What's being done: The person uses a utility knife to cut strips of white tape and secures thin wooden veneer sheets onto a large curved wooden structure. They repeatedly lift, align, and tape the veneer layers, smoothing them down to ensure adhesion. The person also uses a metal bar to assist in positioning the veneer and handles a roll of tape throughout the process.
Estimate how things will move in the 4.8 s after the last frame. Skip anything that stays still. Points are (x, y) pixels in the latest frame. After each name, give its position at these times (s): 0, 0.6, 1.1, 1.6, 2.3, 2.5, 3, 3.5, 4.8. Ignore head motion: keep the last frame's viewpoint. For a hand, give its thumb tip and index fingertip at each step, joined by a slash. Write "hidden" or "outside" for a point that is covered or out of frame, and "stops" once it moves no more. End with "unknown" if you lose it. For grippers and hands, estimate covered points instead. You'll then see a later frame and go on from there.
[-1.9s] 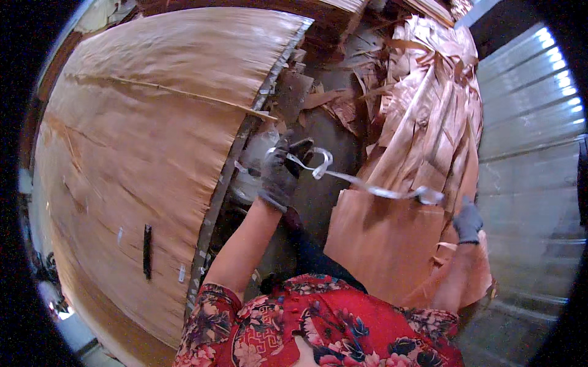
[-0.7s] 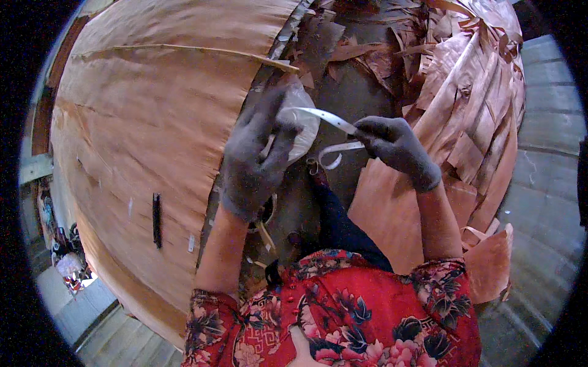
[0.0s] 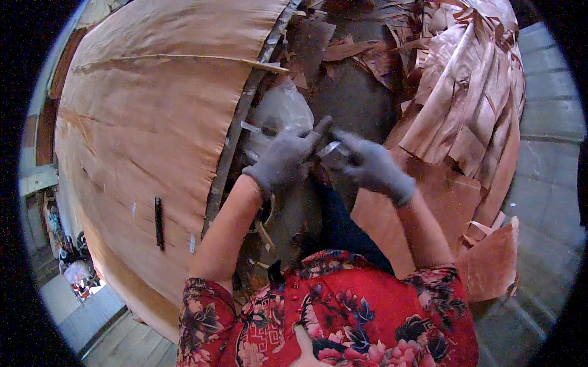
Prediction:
white perforated tape strip: (331, 148) (301, 178) (296, 183) (263, 204) (267, 182) (271, 181) (274, 185) (256, 353) (226, 143)
yellow brush with wooden handle: (262, 229) (262, 229) (262, 229) (262, 229) (244, 219) (254, 224) (251, 219) (250, 216) (242, 220)
left hand: (309, 156)/(327, 115) (298, 166)/(293, 123) (282, 238)/(274, 225) (256, 227)/(260, 230) (252, 215)/(253, 211) (257, 212)/(257, 208) (252, 233)/(253, 233) (267, 349)/(270, 352) (173, 211)/(181, 218)
right hand: (342, 164)/(336, 135) (307, 160)/(303, 160) (292, 224)/(269, 200) (272, 177)/(265, 168) (260, 232)/(256, 222) (280, 224)/(269, 220) (269, 217)/(256, 211) (268, 221)/(253, 217) (335, 44)/(334, 41)

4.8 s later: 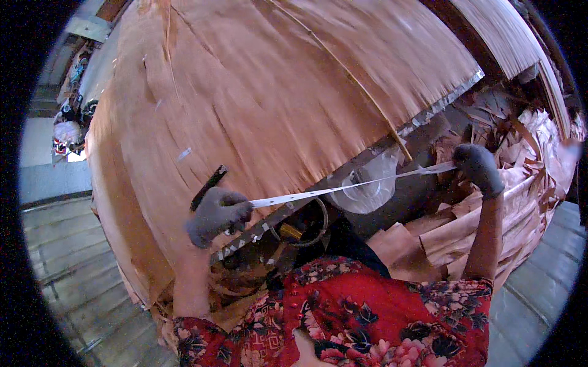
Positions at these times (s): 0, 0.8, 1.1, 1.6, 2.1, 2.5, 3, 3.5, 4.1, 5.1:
white perforated tape strip: (340, 188) (320, 184) (310, 174) (317, 171) (339, 179) (324, 145) (339, 146) (339, 165) (347, 186) (318, 165)
left hand: (253, 208)/(254, 216) (279, 175)/(271, 167) (302, 173)/(265, 137) (317, 161)/(290, 126) (326, 143)/(311, 121) (272, 136)/(250, 114) (261, 94)/(237, 72) (270, 80)/(247, 61) (283, 106)/(263, 83) (201, 116)/(187, 111)
right hand: (454, 169)/(453, 164) (332, 184)/(332, 182) (321, 174)/(331, 170) (332, 165)/(346, 161) (342, 167)/(340, 166) (262, 101)/(277, 101) (270, 96)/(291, 96) (290, 135)/(295, 140) (298, 149)/(309, 148) (239, 129)/(253, 129)

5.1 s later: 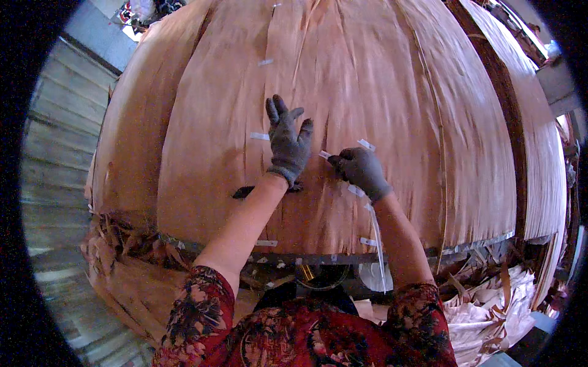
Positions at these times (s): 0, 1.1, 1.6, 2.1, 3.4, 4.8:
white perforated tape strip: (379, 239) (265, 258) (135, 251) (123, 238) (140, 56) (275, 4)
left hand: (314, 121)/(302, 104) (270, 267)/(293, 257) (112, 241)/(121, 233) (97, 242)/(102, 241) (148, 46)/(151, 45) outside
right hand: (335, 160)/(343, 167) (275, 267)/(269, 261) (158, 268)/(161, 266) (154, 235)/(154, 230) (145, 44)/(149, 43) outside/(310, 4)

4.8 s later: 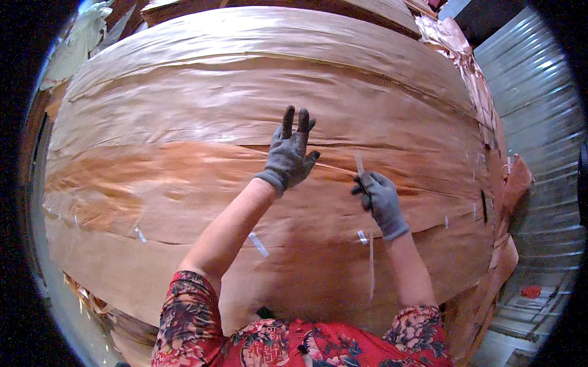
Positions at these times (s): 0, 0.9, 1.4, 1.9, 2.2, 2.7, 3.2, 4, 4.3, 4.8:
white perforated tape strip: (370, 234) (361, 217) (388, 210) (390, 211) (399, 215) (396, 225) (363, 214) (240, 134) (255, 151) (243, 162)
left hand: (316, 154)/(310, 113) (325, 160)/(333, 139) (328, 160)/(336, 136) (388, 160)/(394, 142) (393, 154)/(397, 131) (400, 157)/(400, 136) (257, 158)/(239, 126) (225, 159)/(216, 131) (237, 161)/(244, 138) (237, 163)/(246, 145)
right hand: (365, 174)/(358, 182) (335, 157)/(336, 168) (395, 151)/(392, 158) (392, 151)/(399, 163) (399, 161)/(409, 174) (401, 176)/(403, 175) (373, 221)/(369, 226) (243, 143)/(246, 150) (248, 151)/(269, 157) (238, 162)/(247, 168)

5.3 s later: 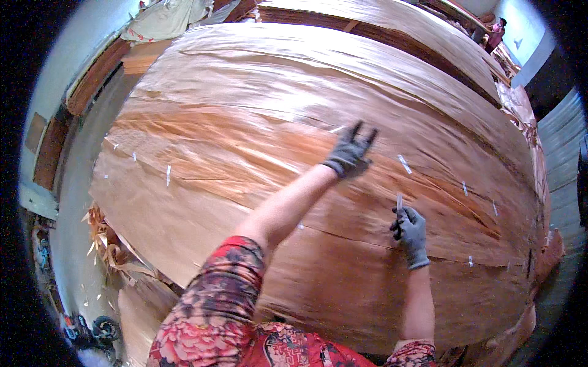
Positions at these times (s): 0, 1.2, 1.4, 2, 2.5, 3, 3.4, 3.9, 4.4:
white perforated tape strip: (400, 204) (304, 133) (317, 138) (256, 202) (239, 170) (198, 116) (205, 105) (212, 108) (180, 129)
left hand: (371, 163)/(376, 130) (292, 116)/(296, 95) (321, 123)/(318, 94) (217, 162)/(209, 132) (199, 173)/(195, 149) (182, 125)/(180, 104) (184, 121)/(179, 95) (211, 97)/(211, 74) (214, 97)/(214, 75)
right hand: (402, 210)/(395, 213) (299, 136)/(318, 145) (307, 141)/(315, 149) (255, 198)/(254, 204) (237, 174)/(235, 182) (197, 115)/(197, 123) (200, 103)/(210, 117) (204, 110)/(217, 116) (179, 130)/(184, 132)

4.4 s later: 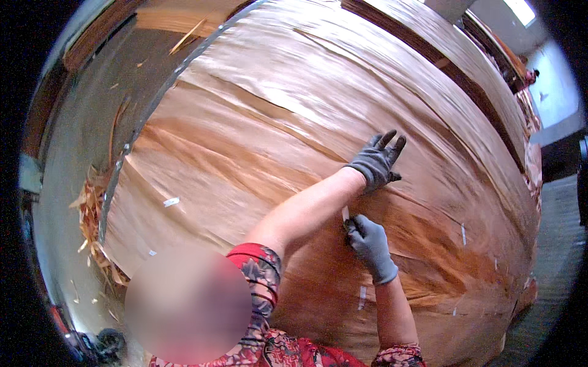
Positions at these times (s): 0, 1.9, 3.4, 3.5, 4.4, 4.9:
white perforated tape strip: (346, 214) hidden (236, 109) (233, 110) hidden hidden
left hand: (396, 173)/(398, 134) (324, 115)/(308, 80) (224, 108)/(215, 82) (223, 108)/(216, 82) (228, 108)/(220, 85) (170, 269)/(145, 253)
right hand: (349, 220)/(353, 221) (309, 178)/(309, 181) (234, 94)/(243, 88) (229, 112)/(234, 90) (291, 185)/(297, 143) (284, 182)/(289, 149)

